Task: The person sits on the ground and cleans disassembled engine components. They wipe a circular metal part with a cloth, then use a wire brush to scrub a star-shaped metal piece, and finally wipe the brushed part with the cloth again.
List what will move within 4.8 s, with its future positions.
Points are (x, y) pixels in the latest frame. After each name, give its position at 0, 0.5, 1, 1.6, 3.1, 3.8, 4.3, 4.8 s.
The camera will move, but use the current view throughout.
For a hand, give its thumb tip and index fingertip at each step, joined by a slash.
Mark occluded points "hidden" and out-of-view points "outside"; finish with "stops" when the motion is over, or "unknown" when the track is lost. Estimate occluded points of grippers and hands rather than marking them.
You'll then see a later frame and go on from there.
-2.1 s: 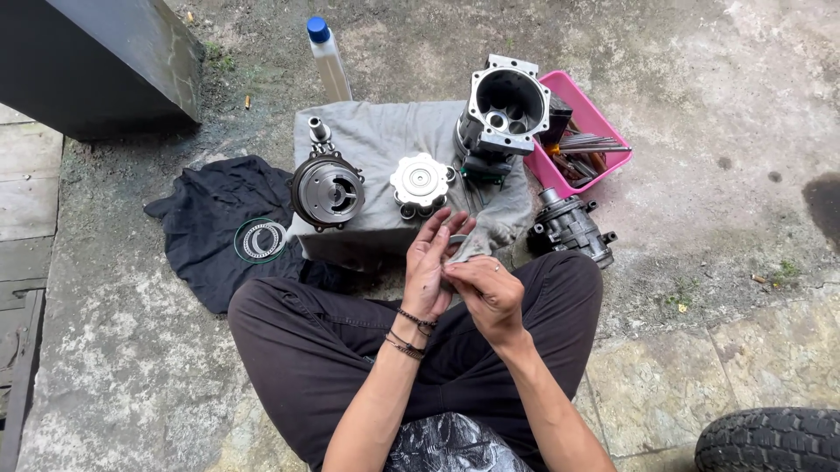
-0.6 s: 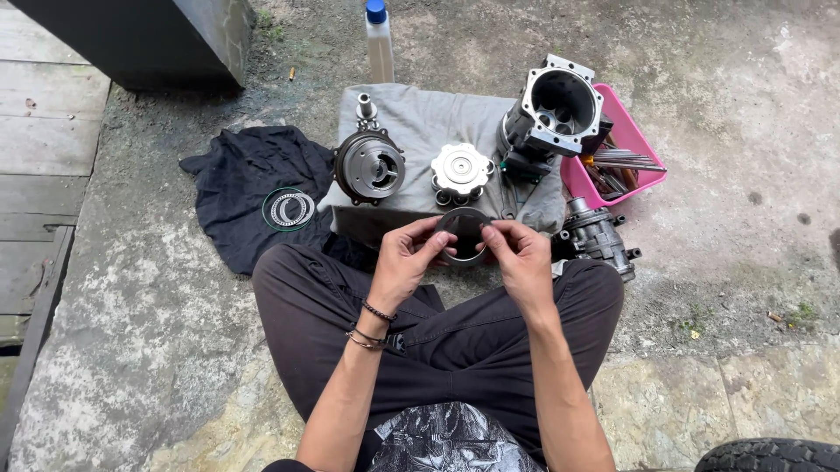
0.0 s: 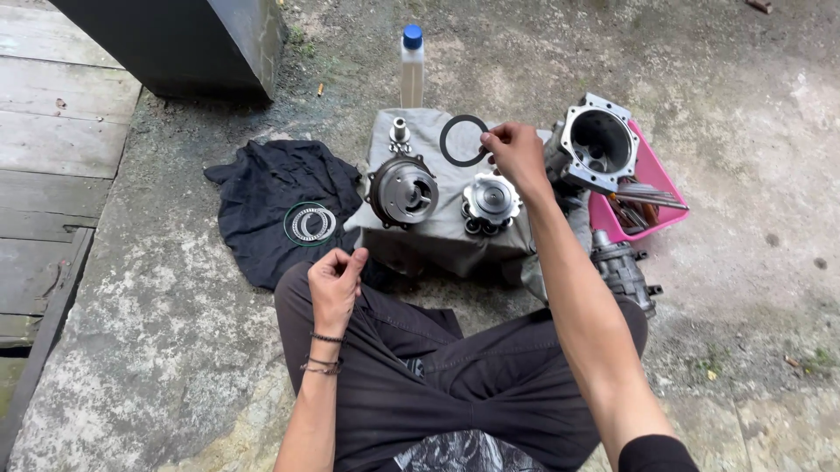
grey cloth: (453, 190) (453, 190) (453, 190) (517, 171) (546, 226) (552, 227) (552, 226) (535, 205)
left hand: (361, 251)/(360, 270) (340, 258)/(345, 251) (354, 231)/(364, 259) (492, 269)/(487, 248) (500, 230)/(482, 190) (512, 227)/(486, 190) (508, 225)/(486, 190) (491, 220)/(482, 195)
right hand: (484, 138)/(486, 139) (463, 142)/(470, 139) (515, 180)/(518, 191) (551, 307)/(571, 290) (508, 257)/(514, 222) (518, 263)/(525, 219) (514, 268)/(520, 221) (496, 226)/(485, 198)

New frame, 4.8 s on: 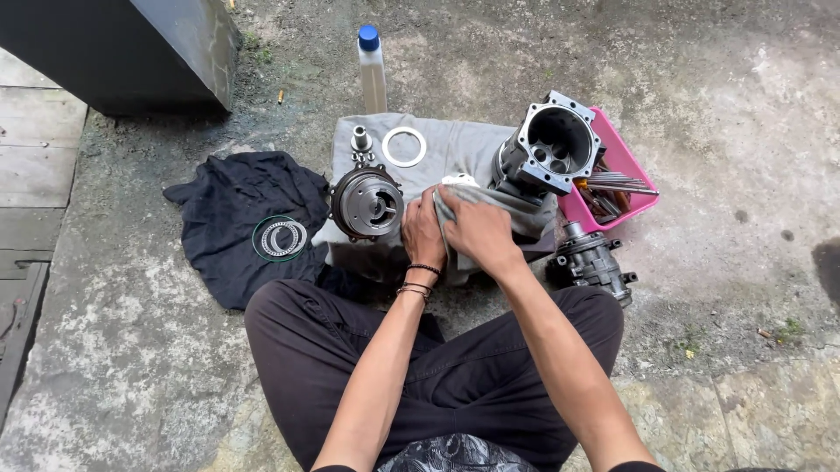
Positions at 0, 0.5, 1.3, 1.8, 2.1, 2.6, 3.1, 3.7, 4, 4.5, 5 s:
star-shaped metal part: (457, 182) (459, 200) (464, 191) (454, 203) (459, 205) (465, 204) (478, 195) (468, 200) stops
wooden wire brush: hidden hidden hidden hidden hidden hidden (667, 129) (739, 126) (707, 177) (548, 286) (541, 245)
grey cloth: (488, 197) (500, 228) (461, 164) stops
left hand: (448, 215)/(436, 190) (471, 222)/(440, 188) (487, 216)/(444, 178) (478, 229)/(433, 189) (477, 229)/(438, 188) (483, 227)/(442, 188) (498, 224)/(455, 177) (488, 225)/(446, 186) (495, 239)/(431, 183) (539, 322)/(525, 287) (496, 266)/(445, 203)
right hand: (450, 221)/(439, 193) (490, 254)/(493, 240) (639, 236)/(629, 227) (597, 162)/(590, 157) (603, 158)/(602, 162) (610, 161)/(612, 167) (666, 140)/(667, 136) (750, 131)/(808, 119) (728, 173)/(801, 143) (568, 286)/(650, 250) (550, 295)/(553, 293)

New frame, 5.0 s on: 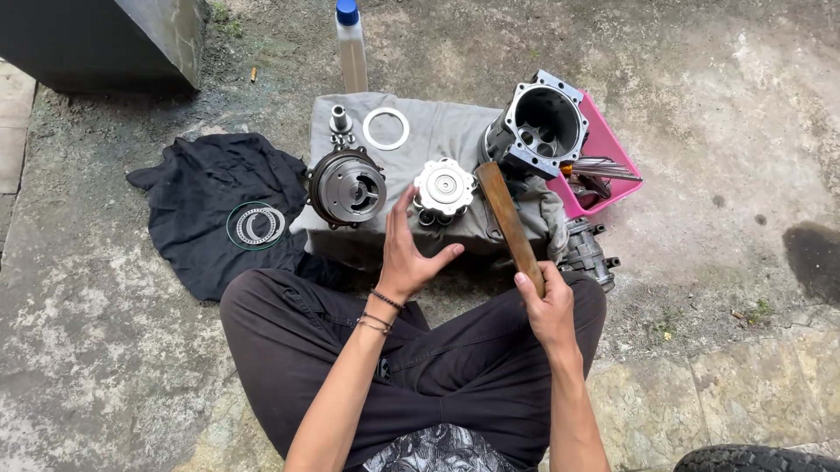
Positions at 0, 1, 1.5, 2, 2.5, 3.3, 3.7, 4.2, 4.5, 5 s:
wooden wire brush: (509, 228) (482, 192) (487, 193) (504, 224) (515, 235) (489, 230) (478, 197) stops
left hand: (463, 248)/(412, 184) (455, 220)/(425, 166) (456, 220)/(425, 169) (456, 218)/(422, 170) (455, 220)/(424, 170) (448, 204)/(442, 155) (441, 205)/(443, 153) (439, 206)/(441, 159) stops
right hand: (518, 277)/(521, 276) (486, 229)/(498, 204) (491, 236)/(503, 206) (505, 271)/(518, 243) (538, 278)/(514, 258) (503, 281)/(497, 261) (482, 243)/(492, 224) (482, 232)/(494, 215) stops

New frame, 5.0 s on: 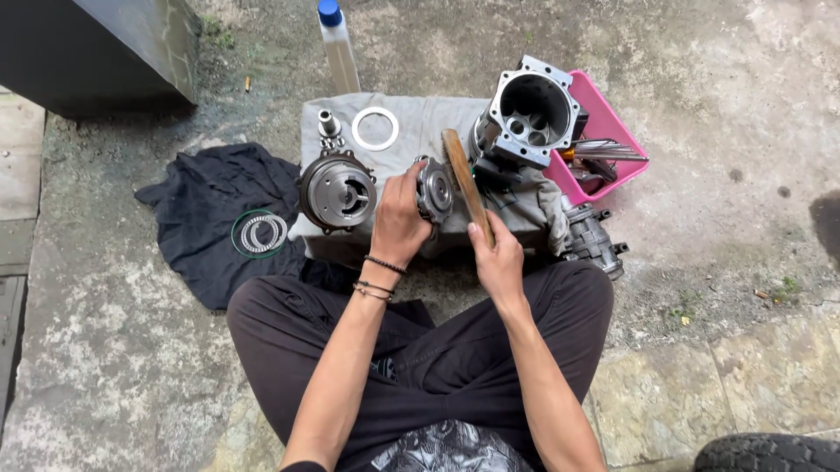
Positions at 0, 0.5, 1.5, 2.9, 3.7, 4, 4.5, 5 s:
wooden wire brush: (467, 187) (468, 193) (448, 214) (454, 221) (459, 212) (447, 219) (445, 218) (478, 221)
left hand: (425, 207)/(424, 160) (429, 208)/(422, 161) (423, 214)/(416, 162) (440, 203)/(421, 159) (434, 211)/(413, 166) (435, 209)/(413, 168) (435, 208)/(419, 180) (437, 204)/(417, 156)
right hand: (469, 229)/(481, 211) (469, 233)/(483, 215) (457, 260)/(469, 234) (458, 267)/(471, 239) (463, 258)/(477, 233) (455, 265)/(467, 239) (451, 267)/(464, 237) (479, 269)/(491, 245)

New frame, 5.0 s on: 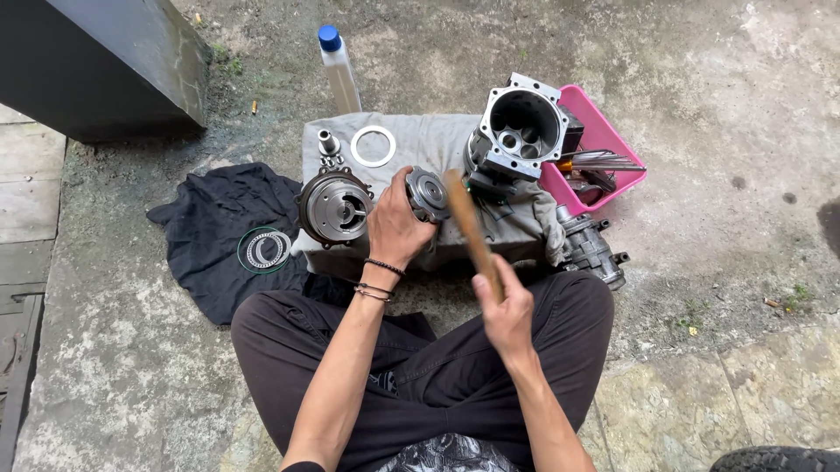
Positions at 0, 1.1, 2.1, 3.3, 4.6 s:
star-shaped metal part: (425, 194) (422, 207) (427, 208) (420, 209) (450, 220)
wooden wire brush: (472, 232) (444, 210) (568, 247) (439, 168) (444, 166)
grey cloth: (427, 153) (427, 153) (427, 153) (427, 153) (511, 228)
left hand: (431, 216)/(410, 170) (427, 225)/(410, 177) (439, 229)/(406, 180) (427, 233)/(399, 188) (466, 238)/(428, 200)
right hand: (474, 279)/(487, 255) (457, 255)/(470, 233) (564, 292)/(572, 278) (457, 195)/(450, 193) (580, 247)/(572, 250)

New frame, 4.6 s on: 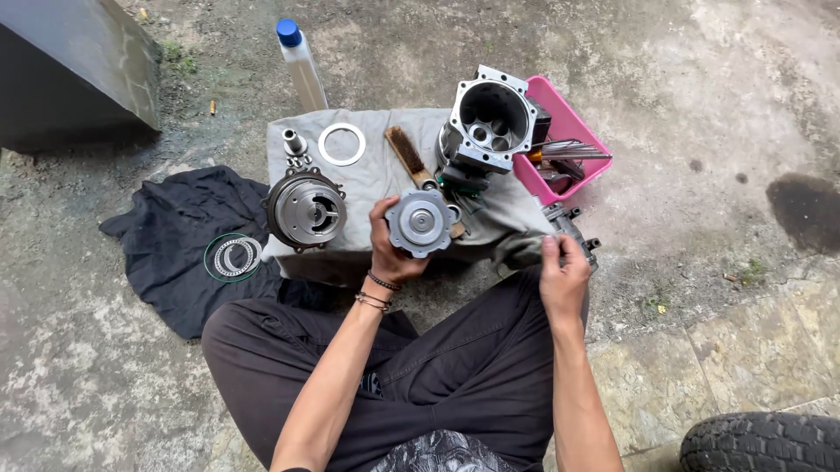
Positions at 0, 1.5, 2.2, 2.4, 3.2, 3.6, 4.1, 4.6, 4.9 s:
grey cloth: (480, 226) (481, 204) (472, 209) (471, 197) (453, 184) (440, 185) (434, 191) (430, 188) (449, 198)
left hand: (437, 237)/(397, 201) (435, 230)/(411, 192) (435, 236)/(412, 190) (434, 237)/(412, 191) (430, 223)/(412, 192) (434, 223)/(414, 194) (440, 228)/(414, 195) (432, 221)/(413, 197) (446, 231)/(416, 193)
right hand: (548, 239)/(540, 243) (460, 241)/(455, 221) (457, 251)/(449, 237) (462, 231)/(452, 208) (422, 217)/(425, 194) (411, 220)/(413, 198) (402, 228)/(401, 210) (407, 212)/(408, 199) (444, 205)/(442, 197)

